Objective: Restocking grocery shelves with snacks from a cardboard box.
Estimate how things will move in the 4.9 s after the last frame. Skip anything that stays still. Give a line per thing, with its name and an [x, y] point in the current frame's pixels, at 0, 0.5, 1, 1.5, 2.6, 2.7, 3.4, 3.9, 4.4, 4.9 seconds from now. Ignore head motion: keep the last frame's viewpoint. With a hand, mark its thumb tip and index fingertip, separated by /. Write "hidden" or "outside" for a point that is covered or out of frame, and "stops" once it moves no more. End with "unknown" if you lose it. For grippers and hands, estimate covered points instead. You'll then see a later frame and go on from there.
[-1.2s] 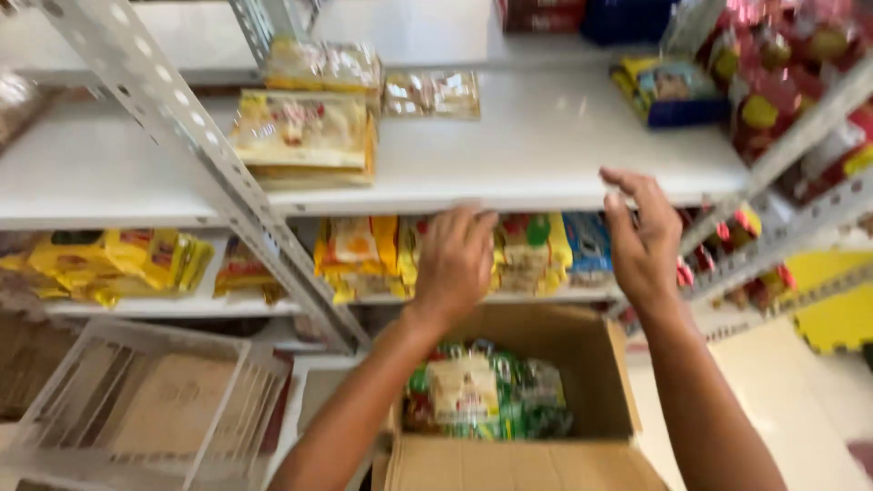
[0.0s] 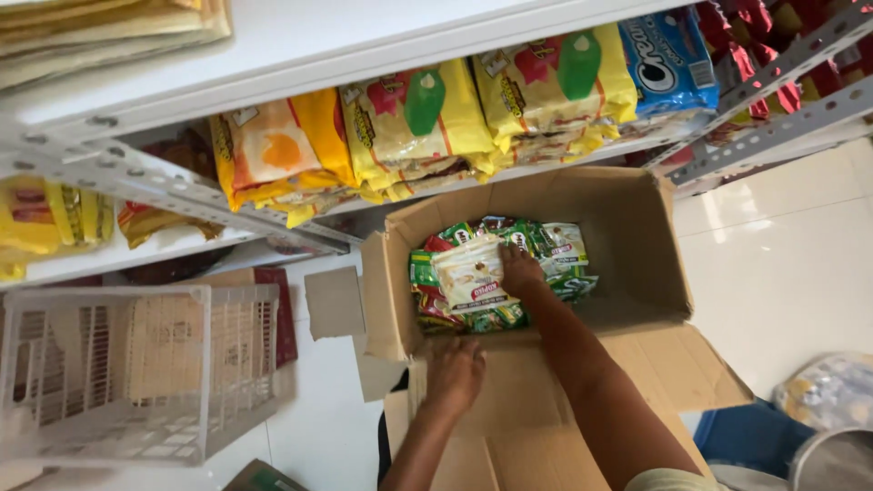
cream Kopiko coffee sachet pack: [472, 274] [468, 276] [485, 306] [477, 298] [535, 370] [561, 359] outside outside outside outside
left hand: [482, 355]/[474, 340] [479, 356]/[467, 332] [487, 312]/[482, 292] [450, 304]/[451, 272] [445, 351]/[456, 322] [446, 330]/[456, 299] outside outside outside outside
right hand: [502, 278]/[500, 241] [499, 268]/[496, 262] [485, 289]/[482, 282] [555, 308]/[539, 284] [601, 344]/[581, 339] [642, 318]/[613, 313] outside outside outside outside

